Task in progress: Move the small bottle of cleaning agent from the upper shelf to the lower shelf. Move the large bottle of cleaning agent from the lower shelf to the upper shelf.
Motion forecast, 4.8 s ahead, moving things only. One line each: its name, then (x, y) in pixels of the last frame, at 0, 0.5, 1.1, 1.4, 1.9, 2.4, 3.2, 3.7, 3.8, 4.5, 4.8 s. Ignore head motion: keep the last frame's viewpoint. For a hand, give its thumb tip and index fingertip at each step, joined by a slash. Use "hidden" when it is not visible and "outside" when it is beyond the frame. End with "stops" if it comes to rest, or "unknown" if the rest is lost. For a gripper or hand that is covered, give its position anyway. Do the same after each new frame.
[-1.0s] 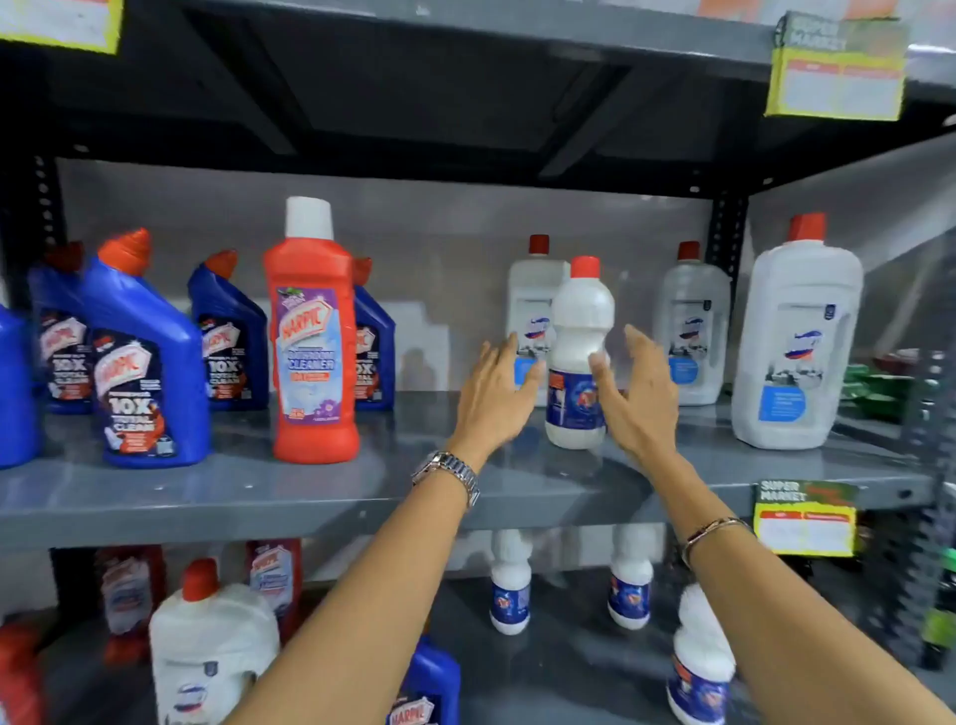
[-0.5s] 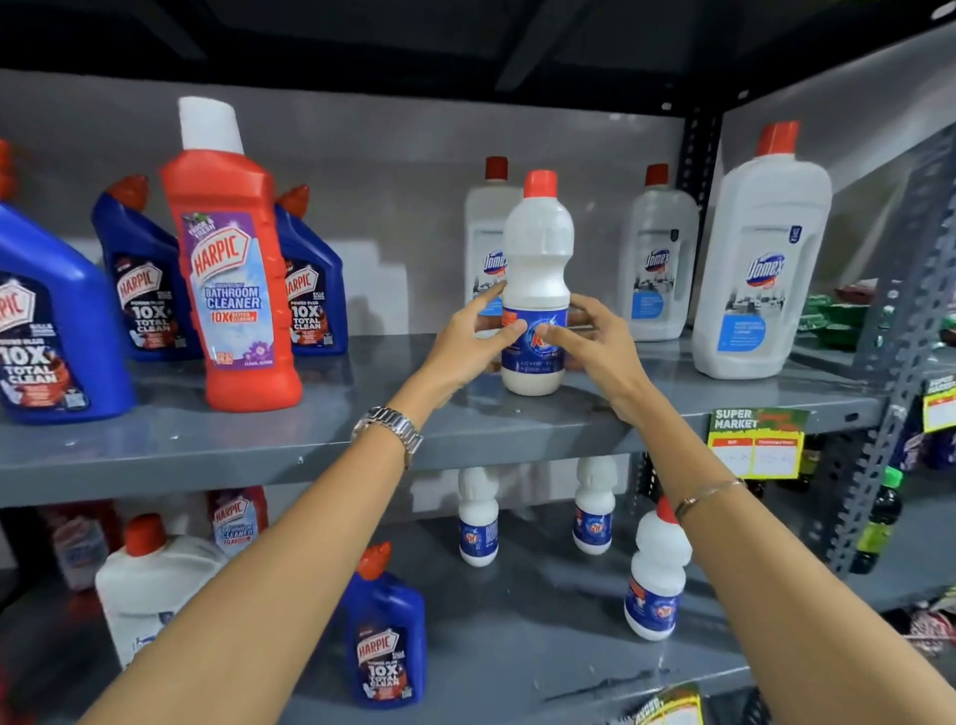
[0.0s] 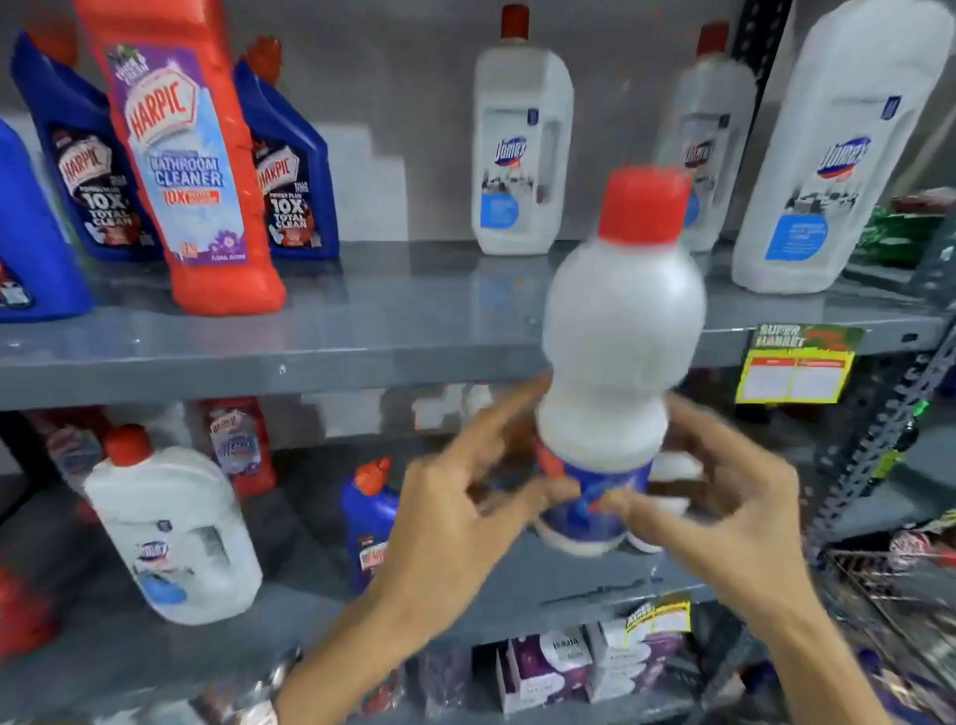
small white bottle with red cap and blue label: (612, 374) (534, 517) (539, 500) stops
large white Domex bottle: (175, 531) (175, 531) (175, 531) (175, 531) (175, 531) (179, 528) (176, 536) (520, 96) (552, 113) (591, 142) (590, 139)
left hand: (583, 498)/(553, 386) (520, 564)/(512, 517) (527, 539)/(520, 495) (510, 556)/(504, 507) (90, 564)/(23, 544) (153, 532)/(124, 489) (90, 542)/(85, 473) outside (542, 24)/(505, 25) (588, 77)/(519, 45) (564, 83)/(494, 21)
right hand: (608, 511)/(634, 400) (540, 570)/(551, 513) (544, 544)/(553, 497) (576, 541)/(595, 512) (206, 539)/(240, 473) (184, 524)/(215, 473) (211, 500)/(238, 407) outside (615, 22)/outside (647, 68)/(662, 21) (655, 74)/(690, 22)

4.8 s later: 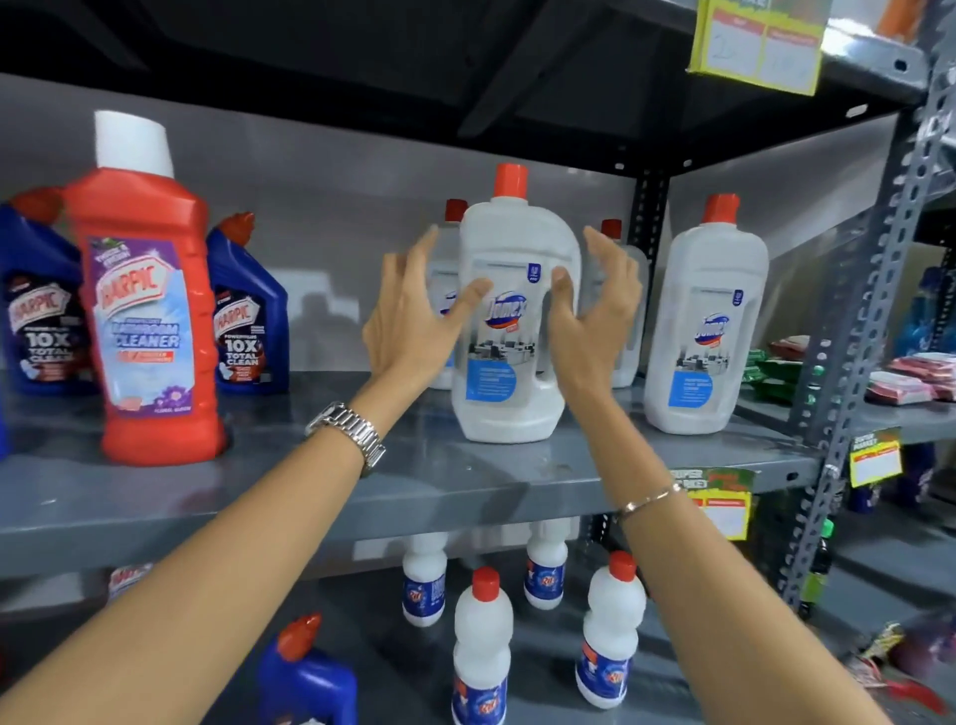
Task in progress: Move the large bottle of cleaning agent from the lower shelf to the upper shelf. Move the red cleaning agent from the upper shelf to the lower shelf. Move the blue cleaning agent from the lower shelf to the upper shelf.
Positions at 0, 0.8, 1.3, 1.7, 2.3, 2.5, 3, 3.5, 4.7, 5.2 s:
red Harpic bathroom cleaner bottle: (146, 302) (149, 303) outside outside outside outside outside stops
blue Harpic toilet cleaner bottle: (308, 688) (308, 688) (308, 688) (308, 688) (308, 688) (308, 688) (308, 688) (308, 688) outside (99, 317)
left hand: (489, 277)/(435, 227) (121, 334)/(114, 317) outside outside outside outside outside outside/(231, 704) outside (28, 286)/(18, 250)
right hand: (559, 273)/(582, 240) (153, 310)/(190, 280) outside outside outside/(41, 698) outside/(56, 695) outside/(97, 714) outside/(358, 716) outside/(113, 655) (138, 306)/(166, 289)

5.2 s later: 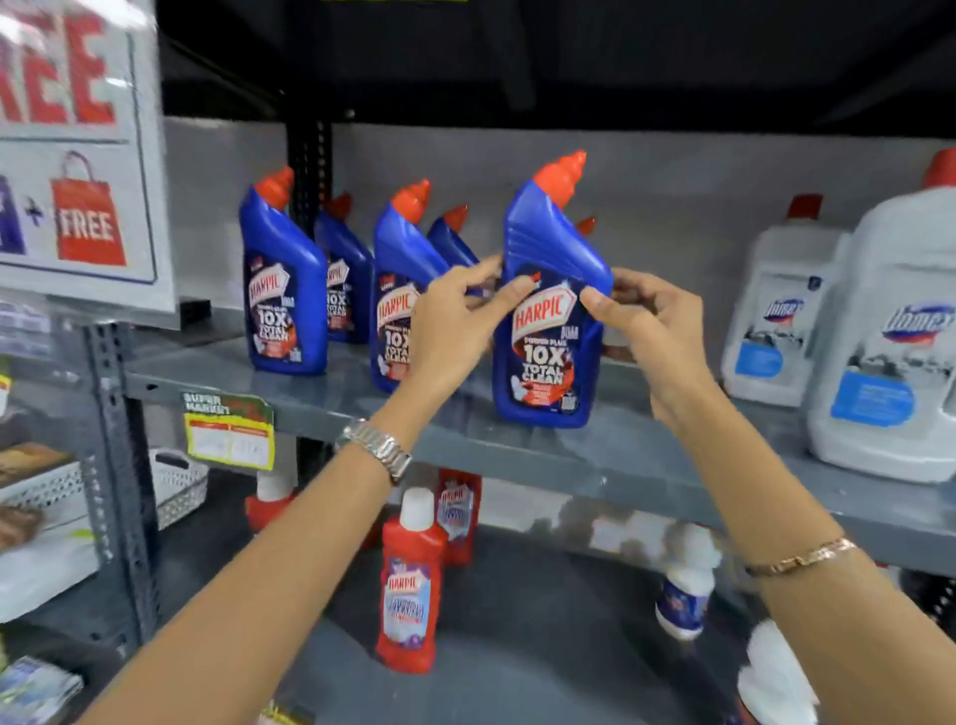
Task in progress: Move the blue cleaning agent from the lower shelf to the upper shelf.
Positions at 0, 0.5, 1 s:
left hand: (535, 277)/(528, 252) (530, 295)/(513, 269) (529, 296)/(508, 275)

